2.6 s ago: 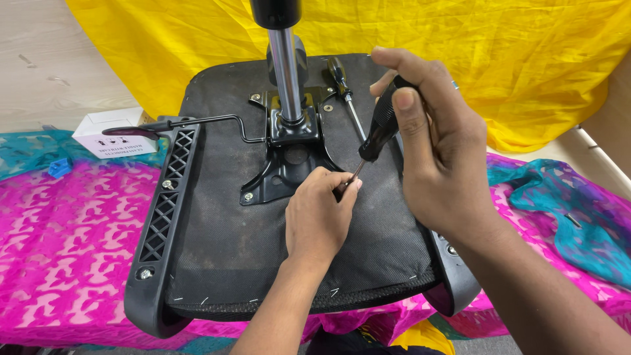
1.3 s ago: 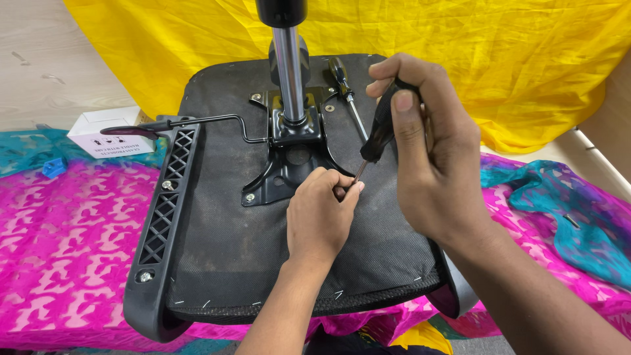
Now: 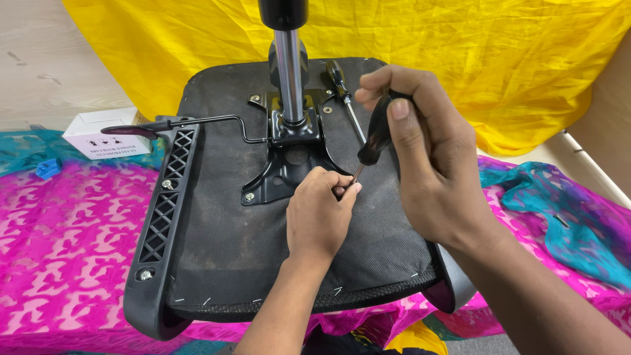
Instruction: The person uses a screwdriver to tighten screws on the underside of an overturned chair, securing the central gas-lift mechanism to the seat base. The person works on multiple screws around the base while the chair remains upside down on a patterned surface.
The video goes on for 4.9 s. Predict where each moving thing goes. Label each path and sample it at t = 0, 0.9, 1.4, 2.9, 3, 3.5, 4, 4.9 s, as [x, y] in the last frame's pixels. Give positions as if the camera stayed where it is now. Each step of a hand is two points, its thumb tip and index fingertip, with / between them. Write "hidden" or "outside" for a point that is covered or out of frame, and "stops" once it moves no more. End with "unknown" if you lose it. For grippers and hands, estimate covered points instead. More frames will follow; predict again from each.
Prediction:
black-handled screwdriver: [376, 139] [377, 138] [386, 132] [370, 136] [373, 133] [385, 128] stops
right hand: [394, 102]/[371, 83] [386, 101]/[374, 80] [400, 86]/[384, 57] [373, 100]/[360, 69] [392, 103]/[372, 73] [422, 86]/[395, 69] [388, 97]/[381, 72] [409, 81]/[393, 67]

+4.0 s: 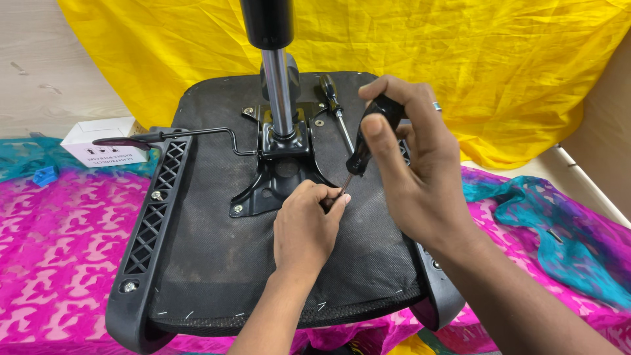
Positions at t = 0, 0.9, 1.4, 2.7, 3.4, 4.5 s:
right hand: [370, 116]/[364, 91] [389, 101]/[375, 87] [387, 113]/[360, 98] [389, 101]/[370, 79] [376, 102]/[368, 84] [378, 102]/[376, 94]

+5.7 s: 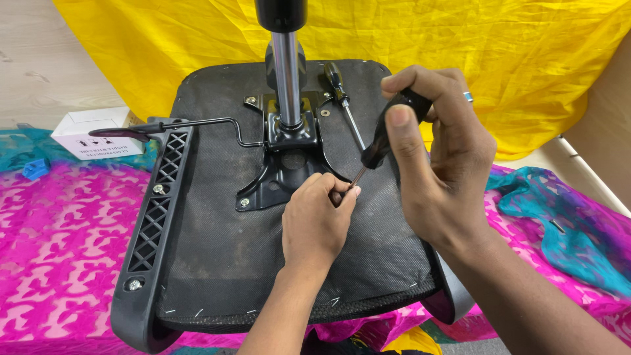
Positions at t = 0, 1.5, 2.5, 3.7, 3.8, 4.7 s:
black-handled screwdriver: [380, 145] [382, 140] [376, 139] [384, 135] [383, 136] [397, 140]
left hand: [355, 191]/[347, 201] [353, 192]/[345, 199] [355, 191]/[350, 185] [356, 193]/[349, 192] [356, 193]/[349, 192] [354, 193]/[347, 187]
right hand: [394, 105]/[389, 79] [417, 96]/[392, 82] [399, 87]/[379, 72] [414, 81]/[393, 70] [409, 80]/[393, 69] [423, 93]/[409, 80]

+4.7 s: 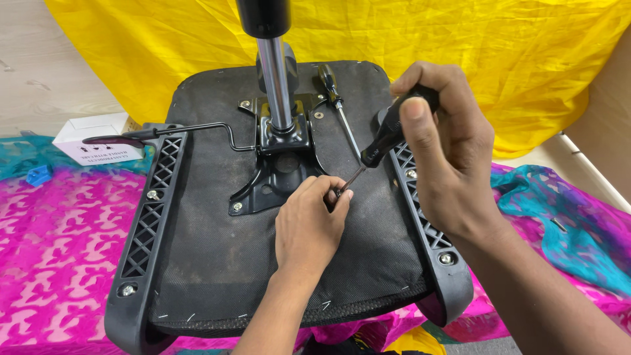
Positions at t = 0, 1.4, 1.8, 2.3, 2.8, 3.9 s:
black-handled screwdriver: [383, 143] [370, 136] [369, 138] [373, 136] [369, 136] [367, 140]
right hand: [406, 96]/[393, 82] [381, 102]/[374, 65] [373, 97]/[370, 67] [392, 88]/[376, 64] [396, 92]/[374, 65] [377, 101]/[372, 73]

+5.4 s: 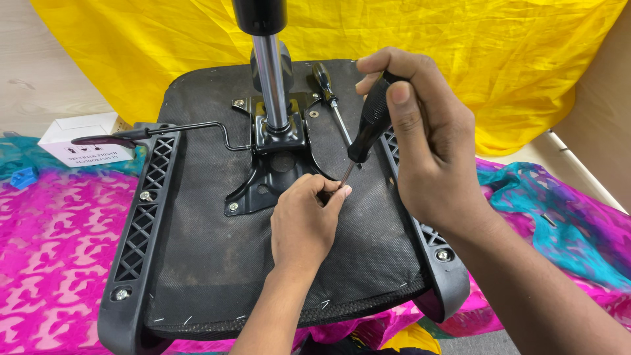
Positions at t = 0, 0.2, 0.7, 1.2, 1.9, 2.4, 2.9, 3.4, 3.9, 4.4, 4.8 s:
black-handled screwdriver: [367, 136] [368, 137] [362, 139] [356, 140] [367, 136] [369, 132] [378, 129] [376, 128] [365, 130] [367, 133] [371, 133]
right hand: [395, 88]/[370, 69] [387, 82]/[375, 66] [378, 90]/[361, 70] [376, 106]/[354, 81] [381, 99]/[374, 71] [381, 90]/[382, 53] [412, 79]/[393, 53] [407, 76]/[386, 54] [388, 71]/[365, 51] [383, 86]/[375, 66] [387, 85]/[378, 64]

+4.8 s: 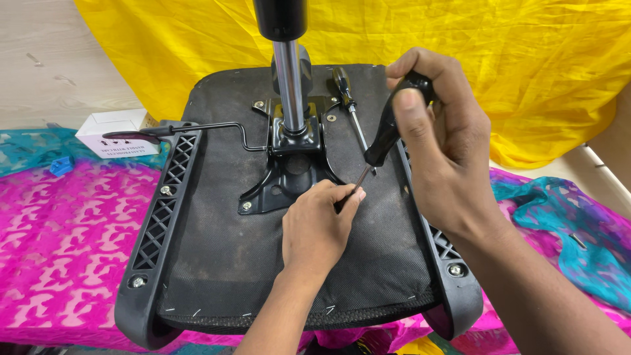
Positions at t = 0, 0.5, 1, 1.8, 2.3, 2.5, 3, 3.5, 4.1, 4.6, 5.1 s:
black-handled screwdriver: [384, 140] [389, 144] [390, 147] [375, 150] [382, 144] [382, 142] [387, 140] [376, 143] [370, 141] [376, 136] [374, 134]
right hand: [401, 93]/[394, 71] [415, 93]/[406, 76] [415, 99]/[405, 83] [391, 94]/[378, 85] [406, 97]/[390, 74] [418, 89]/[393, 76] [416, 85]/[401, 68] [393, 92]/[382, 73] [396, 101]/[377, 71] [398, 94]/[391, 56] [394, 97]/[384, 60]

